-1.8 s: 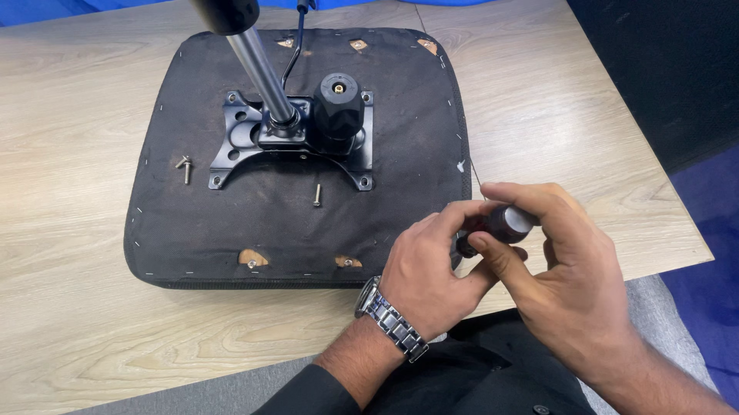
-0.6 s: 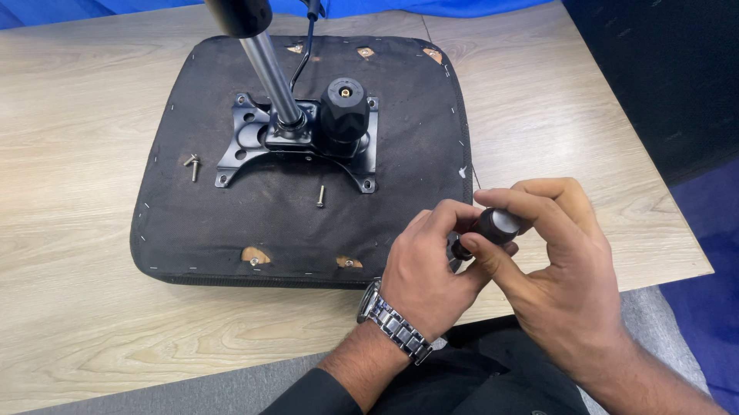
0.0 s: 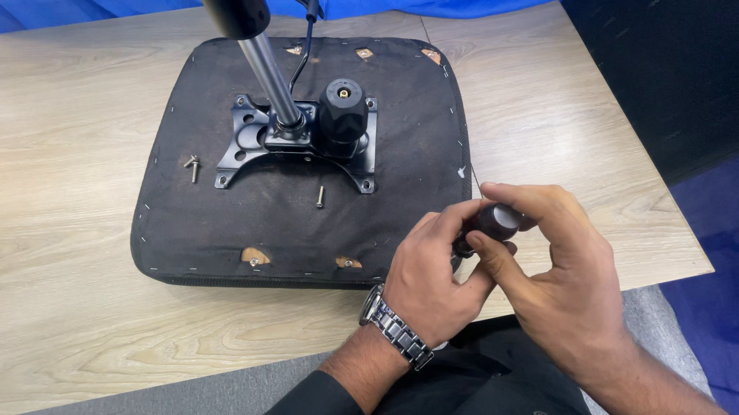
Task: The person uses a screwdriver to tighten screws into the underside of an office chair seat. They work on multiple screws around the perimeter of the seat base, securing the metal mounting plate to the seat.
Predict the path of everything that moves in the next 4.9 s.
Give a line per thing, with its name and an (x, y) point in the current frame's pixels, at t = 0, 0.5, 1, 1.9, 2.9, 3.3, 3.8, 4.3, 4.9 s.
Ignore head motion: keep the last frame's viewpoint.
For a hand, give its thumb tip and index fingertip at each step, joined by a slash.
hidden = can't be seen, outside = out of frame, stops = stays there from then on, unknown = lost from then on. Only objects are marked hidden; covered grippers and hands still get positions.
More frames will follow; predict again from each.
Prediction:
left hand: (503, 257)/(486, 209) (504, 255)/(484, 214) (501, 252)/(486, 211) (501, 248)/(482, 206) (512, 243)/(476, 214) (512, 245)/(479, 212) (510, 249)/(480, 222) (508, 246)/(492, 209) (510, 248)/(478, 228)
right hand: (471, 244)/(487, 189) (474, 244)/(492, 191) (485, 242)/(500, 186) (480, 242)/(497, 186) (475, 243)/(484, 191) (479, 240)/(484, 188) (484, 239)/(494, 188) (479, 238)/(493, 180) (461, 246)/(478, 193)

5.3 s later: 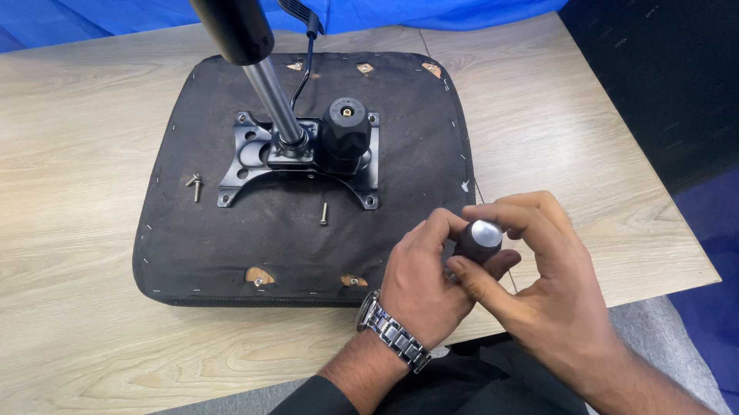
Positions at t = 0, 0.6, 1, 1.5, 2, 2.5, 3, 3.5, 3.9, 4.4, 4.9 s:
left hand: (513, 260)/(468, 238) (515, 262)/(474, 230) (514, 261)/(469, 232) (508, 264)/(471, 233) (506, 264)/(472, 228) (504, 264)/(472, 231) (502, 263)/(473, 233) (506, 262)/(475, 227) (506, 267)/(473, 233) (498, 260)/(473, 229) (500, 259)/(468, 234)
right hand: (457, 268)/(473, 214) (459, 265)/(477, 202) (459, 267)/(473, 216) (463, 266)/(483, 214) (464, 264)/(481, 202) (461, 266)/(475, 210) (465, 265)/(476, 200) (472, 259)/(482, 201) (465, 259)/(477, 209) (470, 260)/(475, 202) (465, 265)/(471, 206)

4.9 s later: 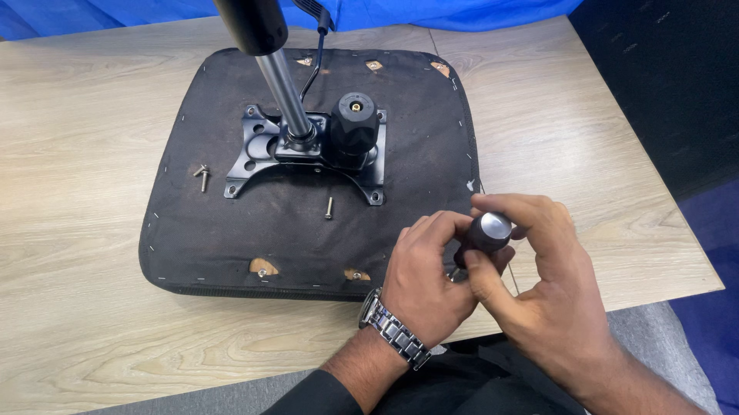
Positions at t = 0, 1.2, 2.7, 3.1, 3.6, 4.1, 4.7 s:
black and red screwdriver: (485, 235) (489, 239) (483, 237) (487, 235) (491, 235) (483, 241) (499, 242)
right hand: (473, 260)/(481, 202) (474, 262)/(486, 202) (462, 264)/(482, 203) (470, 256)/(484, 200) (465, 253)/(479, 203) (463, 261)/(478, 215) (491, 265)/(517, 205)

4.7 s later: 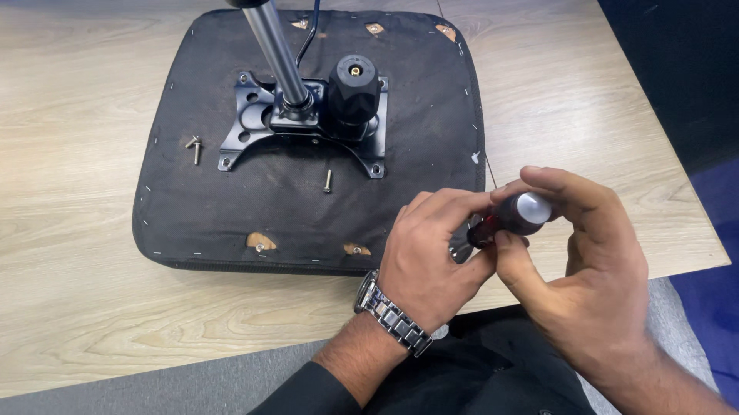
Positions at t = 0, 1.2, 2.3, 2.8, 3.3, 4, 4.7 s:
black and red screwdriver: (509, 219) (509, 215) (513, 211) (504, 219) (516, 209) stops
left hand: (506, 242)/(493, 202) (525, 242)/(492, 208) (526, 241)/(503, 204) (520, 245)/(511, 207) (520, 237)/(506, 203) (529, 237)/(500, 213) (525, 236)/(508, 204)
right hand: (500, 243)/(531, 178) (490, 230)/(517, 174) (495, 234)/(527, 168) (481, 239)/(500, 165) (495, 230)/(517, 162) (484, 226)/(508, 161) (499, 227)/(514, 155)

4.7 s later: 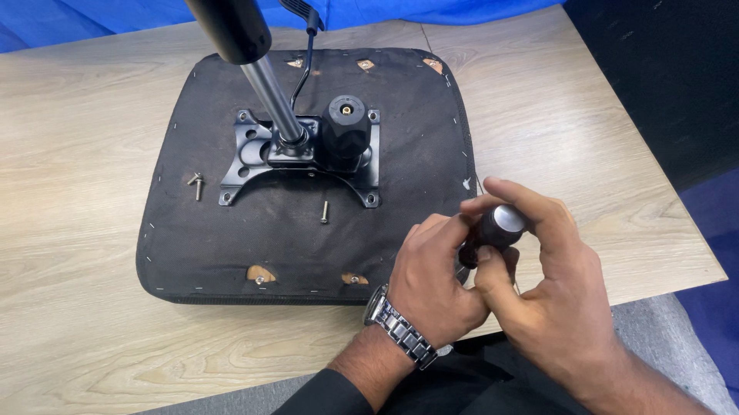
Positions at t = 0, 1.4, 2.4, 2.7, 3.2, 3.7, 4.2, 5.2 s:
black and red screwdriver: (493, 232) (481, 233) (490, 239) (478, 235) (481, 230) (486, 240) stops
left hand: (510, 259)/(493, 229) (501, 256)/(485, 227) (514, 263)/(486, 234) (506, 257)/(477, 232) (506, 256)/(482, 233) (499, 262)/(483, 228) (503, 260)/(483, 244) (479, 256)/(478, 222)
right hand: (482, 253)/(491, 186) (467, 258)/(488, 185) (478, 255)/(482, 201) (464, 258)/(479, 195) (464, 254)/(481, 185) (469, 262)/(475, 195) (464, 258)/(478, 192) (475, 259)/(481, 199)

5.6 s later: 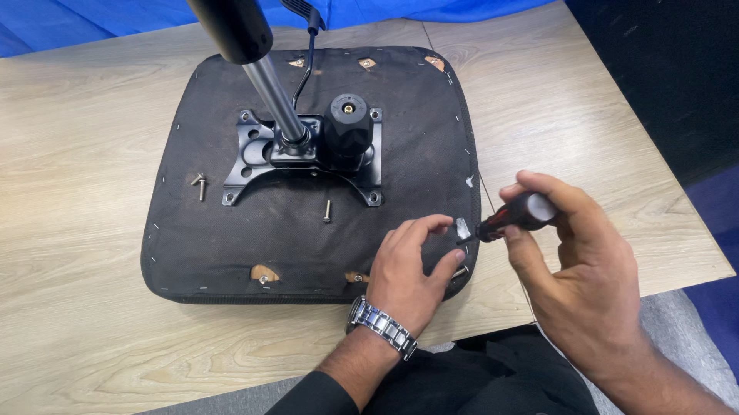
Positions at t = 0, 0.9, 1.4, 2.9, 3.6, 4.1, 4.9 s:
black and red screwdriver: (510, 219) (470, 267) (467, 263) (421, 278) (453, 260) (462, 235) (427, 226)
silver screw: (460, 272) (453, 265) (450, 261) (360, 217) stops
left hand: (459, 255)/(448, 221) (447, 264)/(439, 250) (446, 274)/(440, 266) (391, 284)/(372, 248) (325, 293)/(329, 268) (348, 282)/(348, 260) (377, 258)/(381, 248)
right hand: (510, 233)/(523, 179) (448, 275)/(444, 246) (453, 266)/(461, 259) (406, 312)/(402, 249) (430, 292)/(424, 239) (433, 249)/(451, 231) (429, 197)/(434, 206)

